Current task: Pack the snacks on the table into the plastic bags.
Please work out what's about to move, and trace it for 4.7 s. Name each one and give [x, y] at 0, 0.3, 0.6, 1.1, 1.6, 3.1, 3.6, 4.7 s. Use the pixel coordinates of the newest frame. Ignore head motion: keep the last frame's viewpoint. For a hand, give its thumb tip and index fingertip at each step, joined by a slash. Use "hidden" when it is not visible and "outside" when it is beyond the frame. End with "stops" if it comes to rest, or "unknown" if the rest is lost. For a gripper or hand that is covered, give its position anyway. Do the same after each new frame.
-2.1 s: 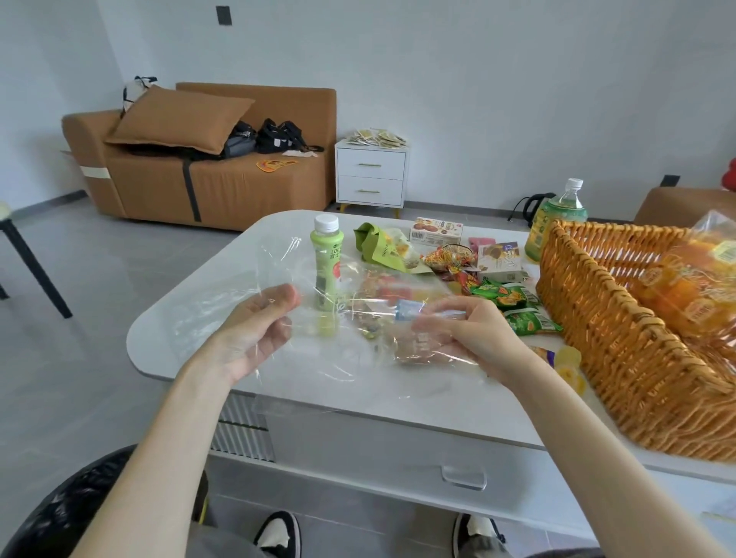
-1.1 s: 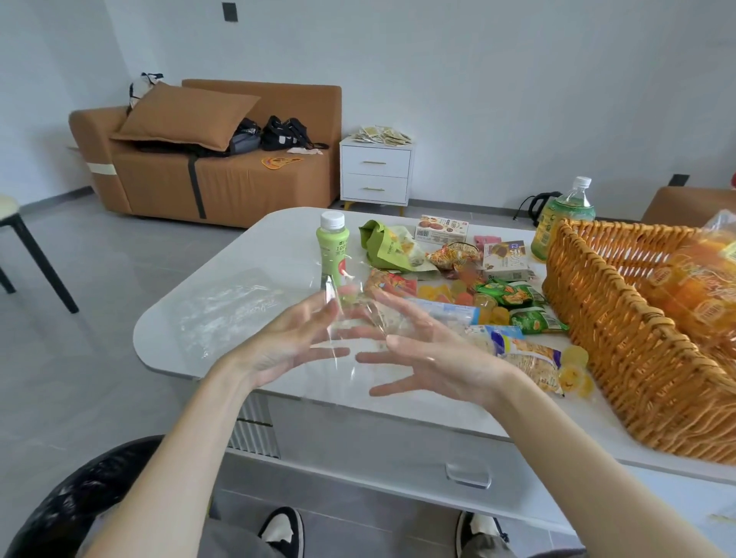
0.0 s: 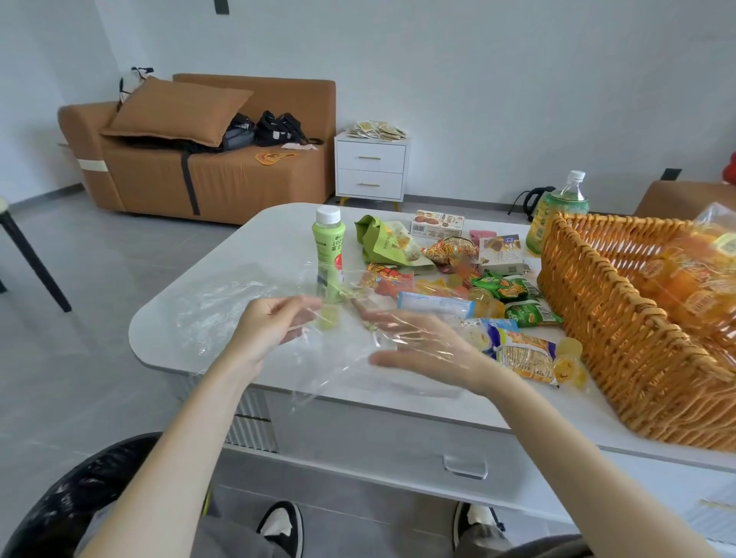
clear plastic bag: [362, 351] [324, 335] [315, 359] [347, 402] [327, 354] [340, 349] [349, 369] [350, 357]
red snack packet: [386, 280] [386, 280] [386, 280] [386, 280] [386, 280] [402, 223] [395, 335] [349, 372]
left hand: [304, 297]/[322, 303] [252, 306]/[267, 308] [288, 280]/[291, 251] [381, 301]/[372, 301] [351, 288]/[349, 288] [331, 284]/[328, 289] [380, 299]/[380, 304] [291, 301]/[315, 314]
right hand: [369, 359]/[360, 318] [394, 298]/[377, 316] [374, 328]/[366, 336] [407, 316]/[399, 324] [388, 345]/[368, 342] [419, 228]/[408, 237] [411, 315]/[425, 325] [361, 347]/[359, 359]

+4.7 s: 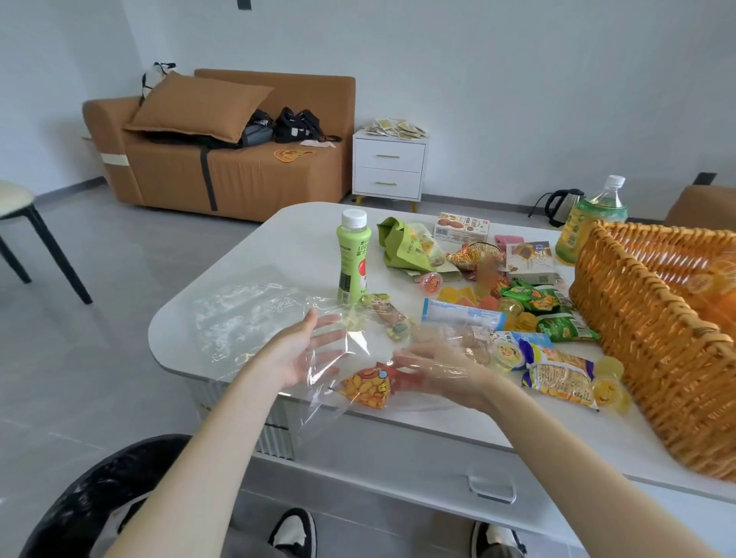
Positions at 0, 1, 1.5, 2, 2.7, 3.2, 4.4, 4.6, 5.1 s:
clear plastic bag: [374, 368] [390, 356] [386, 362] [406, 370] [375, 355] stops
red snack packet: [374, 385] [353, 376] [350, 382] [371, 383] [333, 370] stops
red snack packet: [497, 282] [497, 282] [497, 282] [497, 282] [497, 282] [497, 282] [507, 261] [516, 249] [489, 312]
green snack packet: [567, 328] [567, 328] [567, 328] [567, 328] hidden hidden [560, 274] [570, 263] [513, 297]
left hand: [314, 309]/[338, 322] [325, 294]/[354, 299] [334, 288]/[356, 291] [412, 341]/[387, 291] [488, 365]/[464, 289] [508, 316]/[512, 289] [488, 263]/[501, 257] [492, 253]/[500, 237] [489, 320]/[497, 296]
right hand: [387, 361]/[385, 373] [375, 384]/[379, 386] [378, 390]/[406, 400] [432, 355]/[419, 343] [546, 320]/[547, 286] [543, 321]/[550, 299] [588, 277]/[582, 286] [600, 273]/[597, 278] [526, 313]/[521, 310]

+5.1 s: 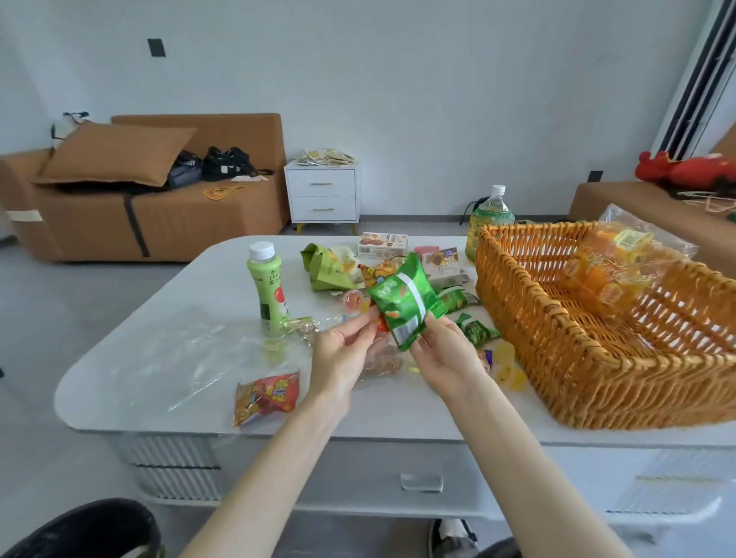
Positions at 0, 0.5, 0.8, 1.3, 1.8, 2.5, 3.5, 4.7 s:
clear plastic bag: [293, 380] [293, 380] [293, 380] [310, 374] [306, 386] [290, 388] [294, 429] [347, 372]
red snack packet: [267, 397] [267, 397] [267, 397] [267, 397] [267, 397] [267, 397] [289, 475] [311, 398]
red snack packet: [377, 319] [352, 345] [334, 337] [401, 339] [392, 361] [386, 366] [337, 384] [382, 345]
green snack packet: [406, 301] [381, 338] [372, 337] [424, 333] [414, 345] [402, 348] [361, 371] [411, 329]
left hand: [377, 326]/[381, 303] [355, 342]/[363, 345] [345, 346]/[347, 342] [347, 356]/[306, 349] [351, 351]/[327, 350] [319, 348]/[314, 357] [284, 398]/[266, 378] [346, 303]/[349, 294]
right hand: [416, 314]/[412, 312] [408, 314]/[406, 319] [404, 317]/[400, 319] [452, 311]/[446, 312] [433, 324]/[431, 323] [427, 330]/[426, 327] [397, 360]/[391, 355] [435, 323]/[436, 321]

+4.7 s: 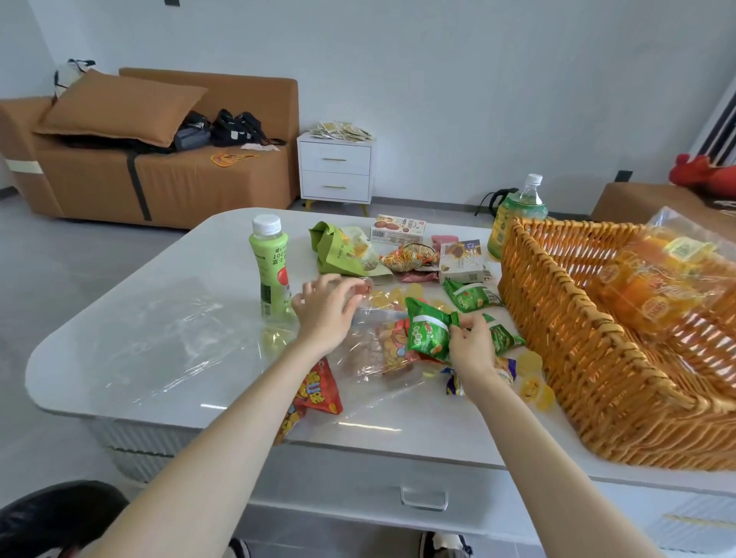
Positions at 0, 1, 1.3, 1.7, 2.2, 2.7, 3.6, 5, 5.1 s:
clear plastic bag: [351, 368] [342, 373] [344, 374] [342, 382] [341, 373] [338, 358] [339, 356] [349, 368] [350, 364]
red snack packet: [393, 343] [350, 351] [351, 352] [326, 343] [331, 335] [343, 317] [325, 303] [322, 323] [323, 323]
green snack packet: [431, 331] [435, 331] [413, 346] [355, 346] [360, 336] [361, 344] [334, 333] [348, 355] [346, 366]
left hand: [358, 294]/[362, 284] [288, 338]/[258, 326] [289, 340]/[264, 325] [290, 346]/[278, 335] [313, 356]/[282, 329] [323, 394]/[310, 326] [333, 347]/[326, 319] [319, 316]/[305, 302] [317, 316]/[301, 303]
right hand: [456, 325]/[456, 322] [476, 316]/[475, 300] [442, 320]/[440, 312] [374, 342]/[373, 344] [378, 337]/[372, 334] [374, 337]/[362, 335] [340, 324]/[352, 304] [364, 320]/[365, 339] [359, 346]/[363, 353]

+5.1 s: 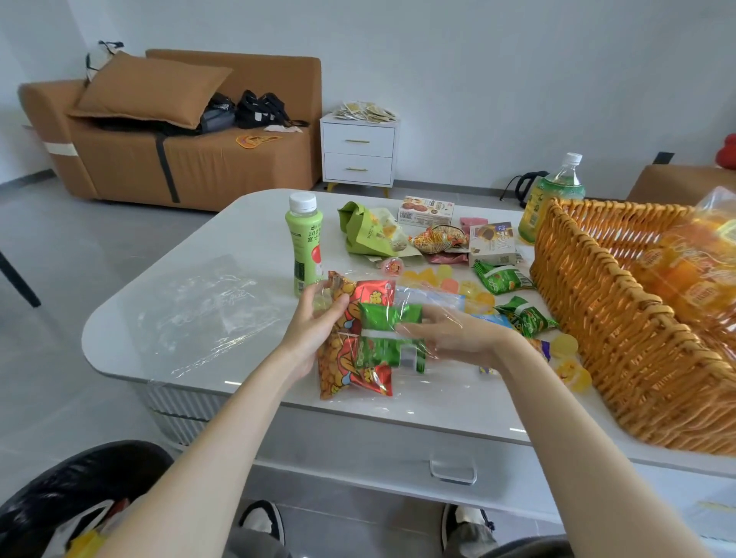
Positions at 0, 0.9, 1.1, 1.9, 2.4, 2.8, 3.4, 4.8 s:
clear plastic bag: [385, 339] [375, 343] [368, 336] [369, 340] [371, 340] [368, 341] [368, 341] [361, 340]
red snack packet: [354, 370] [338, 380] [328, 369] [343, 357] [343, 357] [343, 357] [343, 357] [327, 371]
red snack packet: [359, 299] [350, 299] [334, 303] [326, 296] [326, 296] [326, 296] hidden [350, 312]
green snack packet: [391, 337] [341, 338] [326, 332] [335, 318] [335, 318] [335, 318] [335, 318] [335, 333]
green snack packet: [527, 316] [527, 316] [527, 316] hidden hidden [495, 252] [389, 282] [448, 329]
green snack packet: [501, 276] [501, 276] [501, 276] [501, 276] [482, 264] [503, 234] [479, 272] [457, 307]
left hand: [354, 292]/[336, 280] [338, 290]/[318, 279] [312, 296]/[274, 282] [422, 311]/[411, 281] [414, 301]/[406, 275] [425, 280]/[418, 256] [381, 284]/[382, 285] [346, 305]/[310, 287]
right hand: [395, 322]/[398, 329] [397, 329]/[392, 319] [460, 308]/[453, 299] [523, 275]/[520, 246] [488, 279]/[492, 262] [491, 251]/[498, 225] [465, 260]/[463, 269] [456, 301]/[451, 312]

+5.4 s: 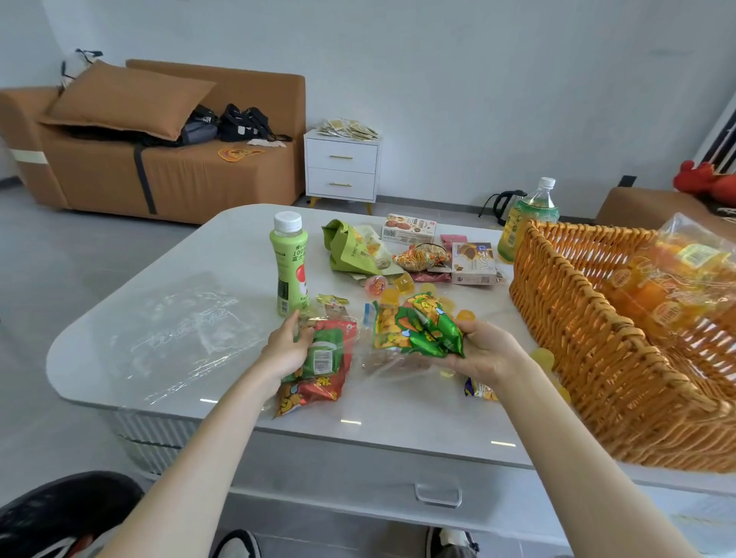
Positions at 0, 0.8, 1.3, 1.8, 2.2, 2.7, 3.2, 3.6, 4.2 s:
red snack packet: [336, 334] [317, 329] [341, 340] [344, 333] [319, 331] [319, 331] [341, 344] [331, 334] [331, 335]
green snack packet: [319, 354] [310, 358] [318, 360] [309, 360] [302, 361] [302, 361] [320, 360] [310, 356] [311, 356]
green snack packet: [405, 331] [449, 351] [423, 361] [456, 354] [449, 344] [411, 347] [381, 367] [370, 363] [369, 371]
green snack packet: [434, 322] [473, 330] [446, 339] [480, 332] [472, 319] [427, 332] [463, 361] [427, 339] [423, 336]
left hand: [312, 325]/[296, 307] [405, 328]/[375, 289] [327, 315]/[304, 301] [361, 329]/[335, 306] [433, 351]/[391, 302] [410, 347]/[377, 302] [340, 314]/[307, 299] [321, 327]/[298, 314] [323, 333]/[296, 315]
right hand: [446, 326]/[423, 332] [483, 329]/[472, 332] [455, 339]/[443, 341] [490, 327]/[488, 329] [483, 313]/[485, 313] [436, 336]/[423, 338] [474, 346]/[478, 349] [428, 325]/[426, 320] [426, 323]/[423, 329]

